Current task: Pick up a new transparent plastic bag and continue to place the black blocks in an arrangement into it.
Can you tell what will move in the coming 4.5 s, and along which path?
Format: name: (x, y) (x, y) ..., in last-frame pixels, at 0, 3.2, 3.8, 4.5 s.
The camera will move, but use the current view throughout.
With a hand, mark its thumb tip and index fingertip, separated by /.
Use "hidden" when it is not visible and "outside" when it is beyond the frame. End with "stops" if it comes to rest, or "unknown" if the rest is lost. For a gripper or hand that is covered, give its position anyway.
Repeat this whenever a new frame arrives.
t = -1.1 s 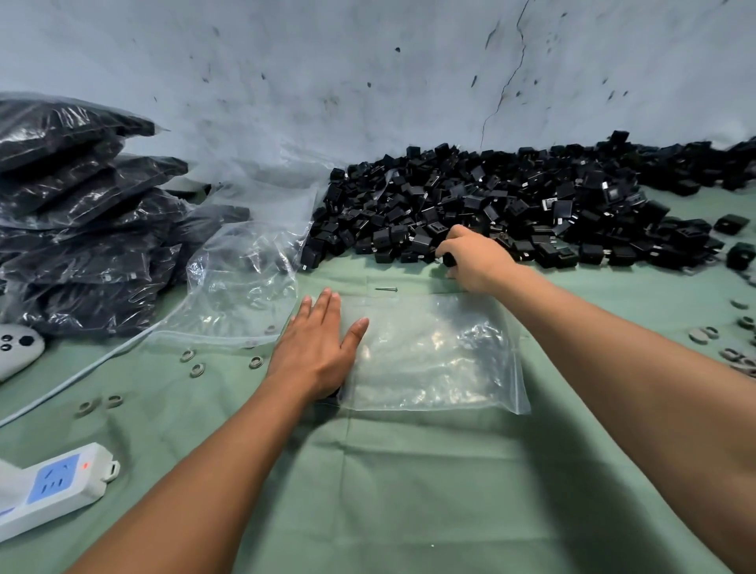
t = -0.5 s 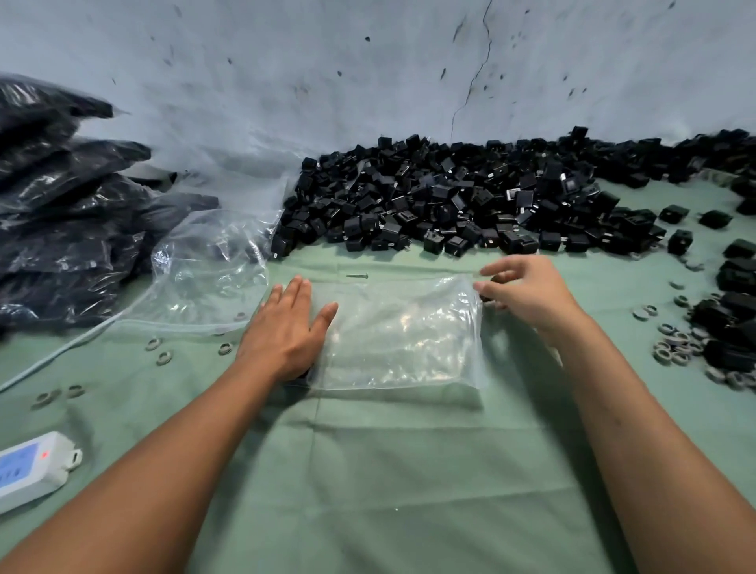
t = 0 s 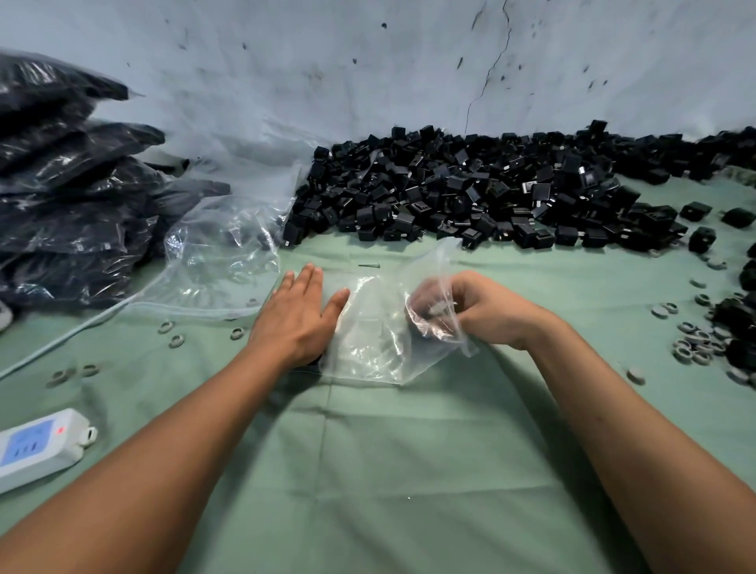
black charger block: (435, 310) hidden (336, 341) (333, 344)
left hand: (344, 291)/(315, 265) (380, 191)/(380, 208) (227, 241)/(236, 248) (268, 242)/(268, 249)
right hand: (431, 329)/(413, 323) (320, 325)/(312, 324) (325, 329)/(313, 323) (327, 356)/(311, 324)

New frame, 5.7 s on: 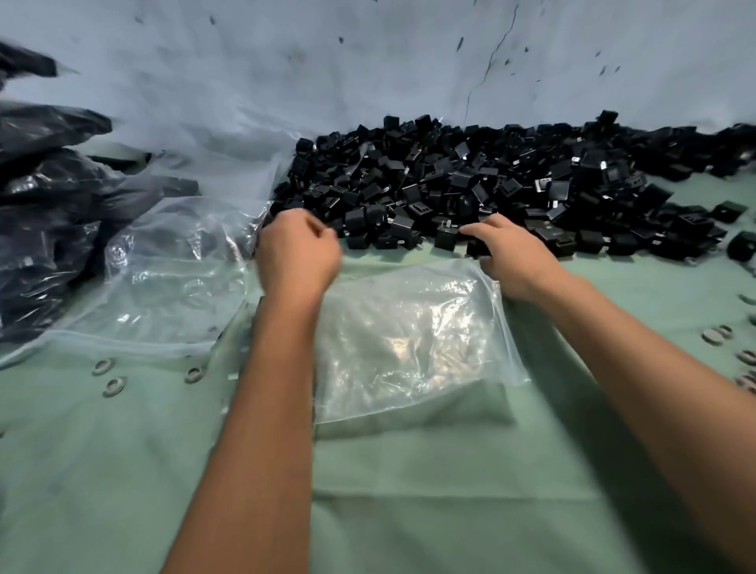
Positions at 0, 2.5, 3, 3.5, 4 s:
transparent plastic zip bag: (396, 343) hidden (353, 343) (346, 360) (347, 359)
black charger block: (475, 246) hidden (300, 346) stops

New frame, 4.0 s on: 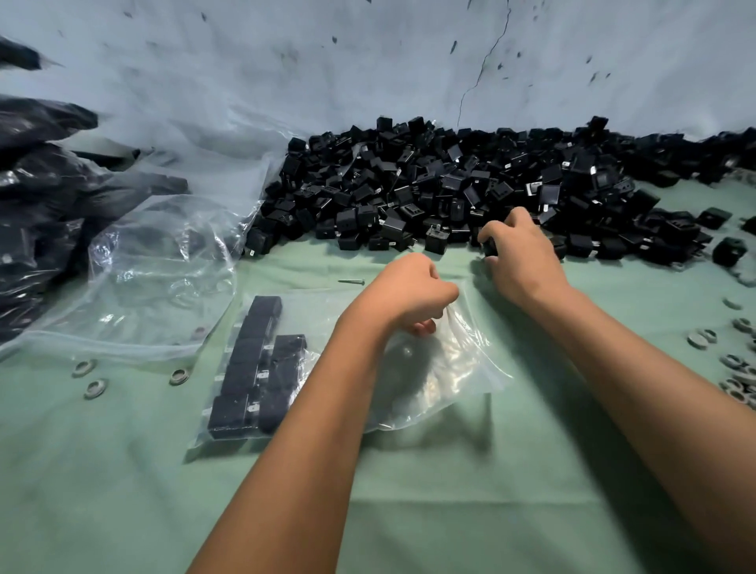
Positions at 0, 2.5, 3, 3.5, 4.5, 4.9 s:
transparent plastic zip bag: (337, 361) hidden hidden (386, 351) (370, 362) (360, 368)
black charger block: (490, 245) hidden hidden (285, 324) stops
black charger block: hidden hidden hidden hidden (477, 279) (447, 306)

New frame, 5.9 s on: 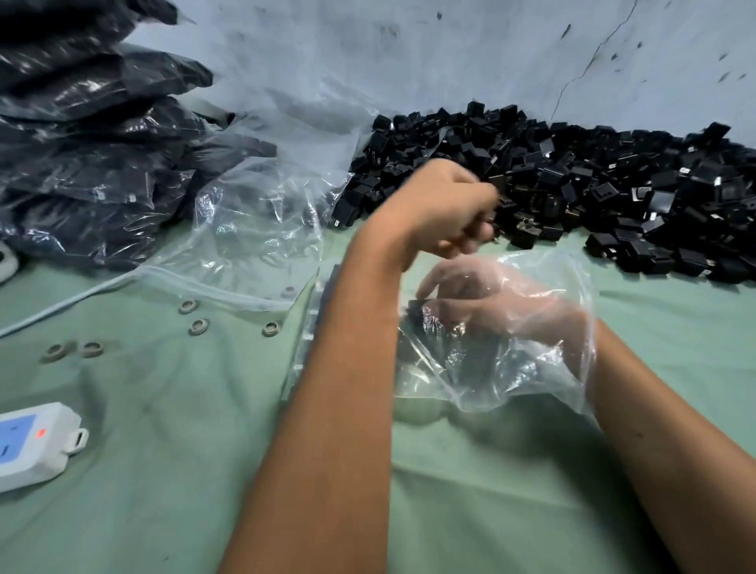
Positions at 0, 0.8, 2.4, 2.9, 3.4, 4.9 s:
transparent plastic zip bag: (455, 337) (444, 334) hidden (444, 339) (439, 338) (436, 339)
black charger block: (418, 315) (403, 285) hidden hidden (374, 277) (374, 277)
left hand: (478, 211)/(484, 219) (363, 289)/(371, 279) unknown
right hand: (438, 306)/(438, 321) (408, 302)/(403, 283) unknown

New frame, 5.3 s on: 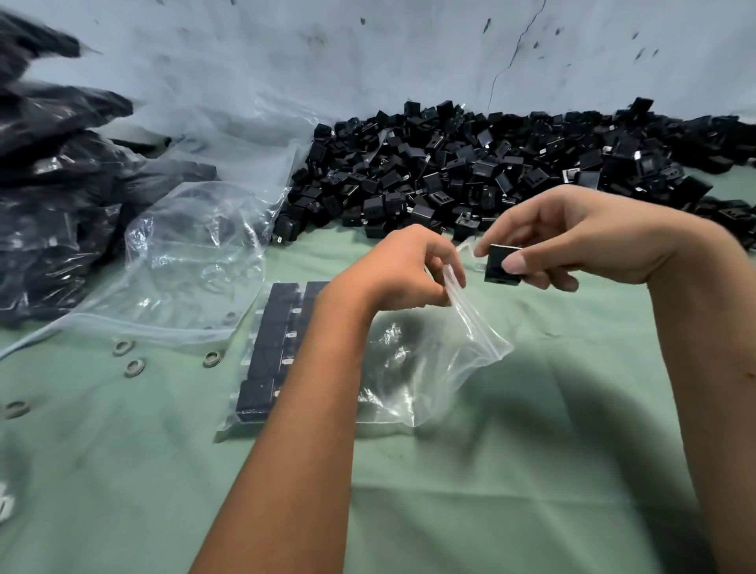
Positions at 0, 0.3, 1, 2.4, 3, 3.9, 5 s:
transparent plastic zip bag: (378, 355) (384, 355) (386, 350) (388, 342) (385, 339) (399, 352) (383, 350)
black charger block: (503, 264) (496, 307) (408, 333) (351, 391) (352, 396) hidden hidden
black charger block: hidden hidden (531, 237) (531, 237) (531, 237) (531, 237) (456, 313)
left hand: (446, 295)/(464, 287) (437, 300)/(457, 293) (460, 276)/(479, 256) (303, 198)/(299, 193) (414, 237)/(433, 230) (457, 278)/(507, 260) (443, 275)/(456, 266)
right hand: (510, 268)/(481, 255) (494, 314)/(475, 305) (427, 336)/(411, 321) (378, 392)/(365, 382) (361, 393)/(358, 378) (546, 231)/(535, 227) (469, 324)/(449, 319)

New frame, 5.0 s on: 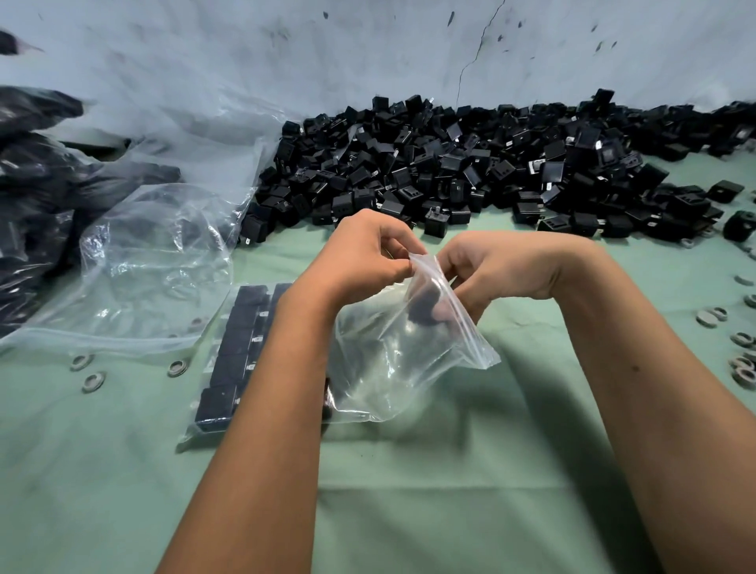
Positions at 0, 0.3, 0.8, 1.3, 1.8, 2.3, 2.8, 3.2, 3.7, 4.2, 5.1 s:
transparent plastic zip bag: (354, 349) (346, 354) (349, 343) (346, 342) (348, 342) (345, 350) (345, 350) (345, 350) (373, 367) (351, 358) (340, 355)
black charger block: (425, 308) (398, 319) (356, 337) (327, 365) stops
black charger block: hidden hidden hidden hidden hidden hidden hidden (415, 226) (491, 234) (465, 299) (448, 293)
left hand: (412, 270)/(424, 261) (398, 265)/(414, 259) (412, 242)/(422, 237) (262, 208)/(258, 191) (293, 232)/(298, 223) (324, 250)/(335, 245) (324, 241)/(334, 233) (391, 250)/(396, 242) (411, 284)/(491, 282) (419, 271)/(426, 267) (393, 287)/(408, 277)
right hand: (438, 318)/(418, 314) (409, 332)/(393, 325) (381, 333)/(370, 323) (319, 351)/(321, 351) (356, 347)/(342, 350) (413, 210)/(409, 216) (344, 239)/(337, 229) (393, 203)/(395, 205) (461, 214)/(462, 217) (440, 296)/(432, 289) (445, 286)/(430, 293)

